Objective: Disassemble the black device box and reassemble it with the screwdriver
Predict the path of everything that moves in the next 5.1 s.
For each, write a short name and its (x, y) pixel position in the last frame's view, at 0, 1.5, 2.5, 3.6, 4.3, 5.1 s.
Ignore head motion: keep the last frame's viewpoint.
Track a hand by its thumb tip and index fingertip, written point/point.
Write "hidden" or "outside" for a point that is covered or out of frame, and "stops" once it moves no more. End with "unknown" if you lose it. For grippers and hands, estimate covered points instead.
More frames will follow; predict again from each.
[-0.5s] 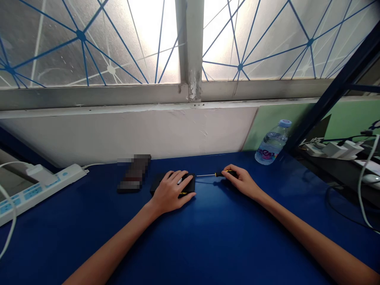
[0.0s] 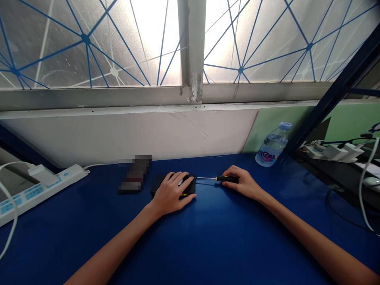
right hand: (223, 182)/(224, 179) (220, 188)/(226, 188) (221, 187)/(227, 186) (220, 187)/(227, 185) (220, 187)/(229, 190) (221, 182)/(224, 188)

